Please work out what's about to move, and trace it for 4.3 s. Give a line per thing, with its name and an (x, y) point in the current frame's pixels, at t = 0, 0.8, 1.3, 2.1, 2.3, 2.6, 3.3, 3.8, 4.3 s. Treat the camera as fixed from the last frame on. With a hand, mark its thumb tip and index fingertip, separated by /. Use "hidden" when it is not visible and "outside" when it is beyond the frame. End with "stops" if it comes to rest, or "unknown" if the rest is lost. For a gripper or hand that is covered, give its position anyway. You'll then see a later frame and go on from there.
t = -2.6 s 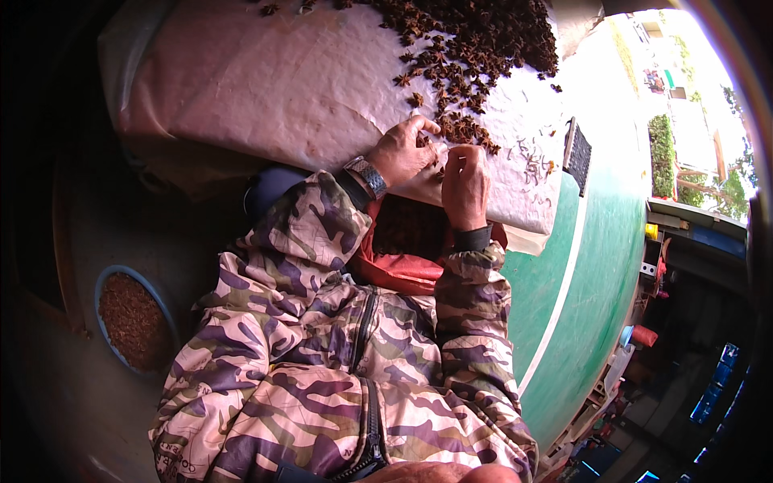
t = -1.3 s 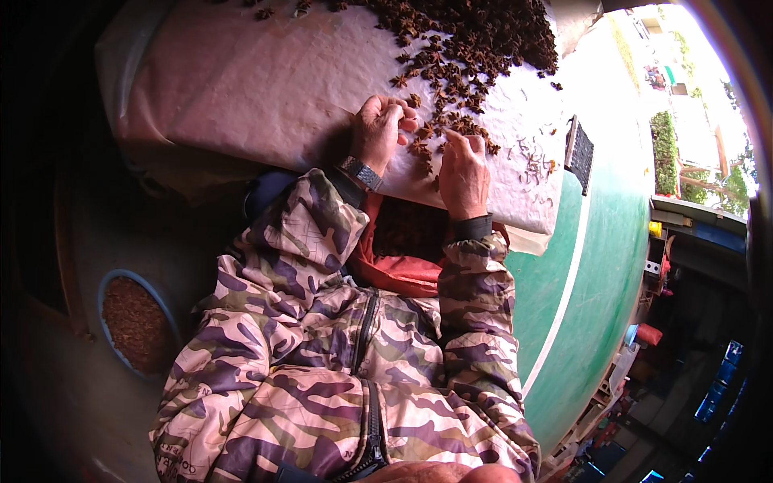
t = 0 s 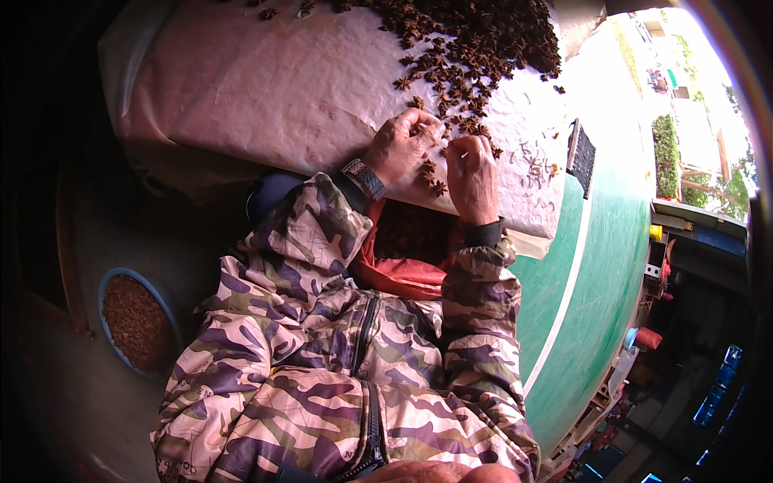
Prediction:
left hand: (437, 126)/(435, 130) (430, 123)/(422, 131) (438, 138)/(434, 140) (440, 157)/(441, 147) (440, 157)/(444, 146) (437, 152)/(443, 139) (433, 142)/(436, 130) (445, 141)/(440, 136) (445, 154)/(440, 141)
right hand: (453, 148)/(454, 146) (492, 162)/(498, 167) (456, 149)/(463, 146) (475, 154)/(480, 152) (476, 152)/(482, 149) (459, 144)/(465, 140) (454, 140)/(459, 139) (450, 152)/(453, 151) (480, 118)/(483, 116)

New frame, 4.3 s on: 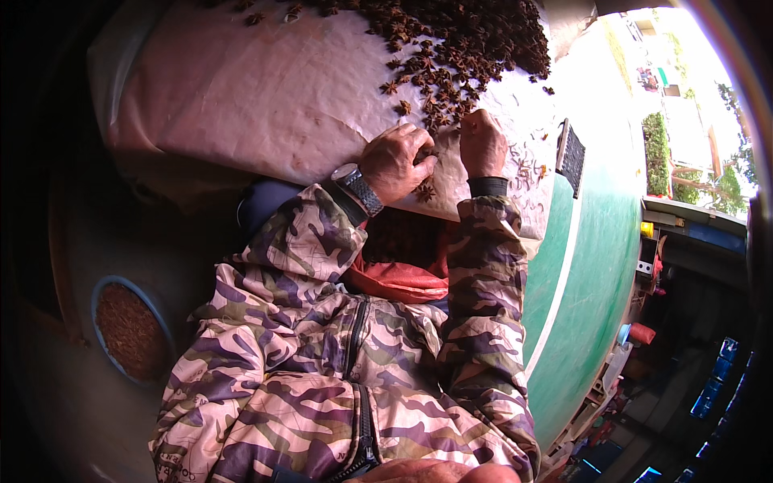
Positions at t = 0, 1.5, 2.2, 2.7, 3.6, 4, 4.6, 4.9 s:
small bunch of star anise pods: (423, 155) (425, 155) (431, 156) (431, 158) (425, 175) stops
left hand: (431, 157)/(425, 144) (421, 156)/(428, 140) (439, 156)/(435, 147) (434, 162)/(432, 151) (402, 130)/(401, 111) (417, 154)/(419, 140) (414, 135)/(411, 123) (428, 144)/(422, 138)
right hand: (466, 118)/(468, 117) (481, 140)/(487, 143) (435, 171)/(441, 170) (491, 154)/(499, 155) (482, 163)/(485, 153) (440, 152)/(445, 152) (447, 120)/(451, 123) (432, 155)/(437, 153)

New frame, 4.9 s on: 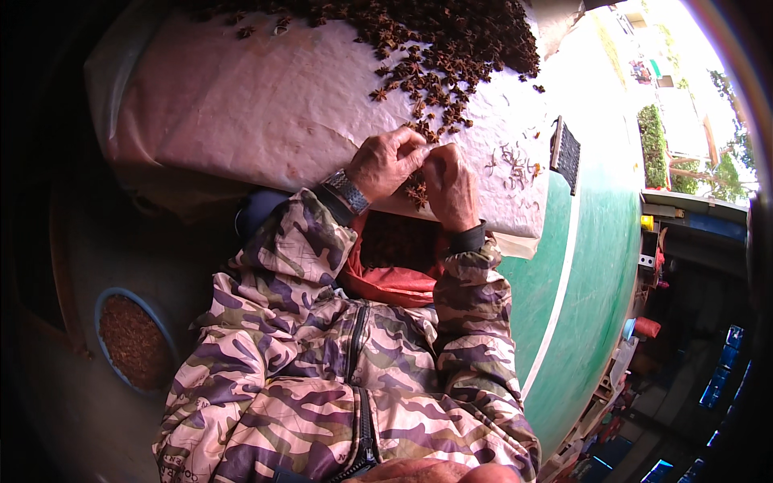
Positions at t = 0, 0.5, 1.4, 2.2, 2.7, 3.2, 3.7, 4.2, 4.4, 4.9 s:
brown star anise pod: hidden hidden (458, 162) (455, 161) (433, 161) (438, 158) hidden hidden hidden hidden
left hand: (423, 149)/(418, 143) (417, 156)/(407, 150) (397, 149)/(398, 143) (421, 155)/(427, 136) (431, 164)/(433, 153) (432, 162)/(437, 152) (419, 152)/(424, 139) (427, 165)/(431, 138) (428, 175)/(434, 154) (412, 143)/(411, 131)
right hand: (428, 160)/(432, 158) (444, 131)/(446, 133) (474, 164)/(474, 157) (457, 172)/(461, 162) (436, 174)/(442, 164) (439, 173)/(443, 162) (435, 186)/(432, 186) (479, 126)/(486, 115) (452, 123)/(453, 115) (444, 109)/(449, 97)

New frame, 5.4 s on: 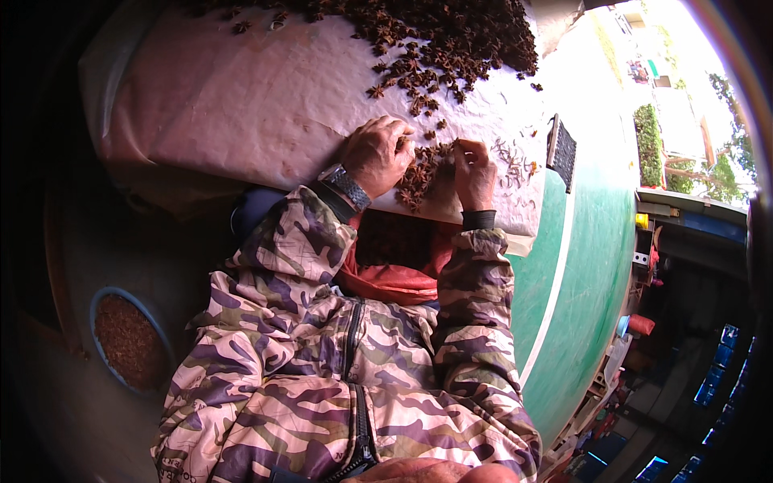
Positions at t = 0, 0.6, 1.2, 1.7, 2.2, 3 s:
left hand: (409, 141)/(409, 131) (410, 144)/(410, 132) (413, 149)/(412, 136) (415, 148)/(413, 136) (429, 150)/(425, 131) (427, 141)/(420, 146)
right hand: (457, 149)/(459, 146) (439, 154)/(446, 156) (457, 102)/(460, 105) (465, 116)/(467, 116) (436, 155)/(440, 150) (486, 157)/(487, 149)

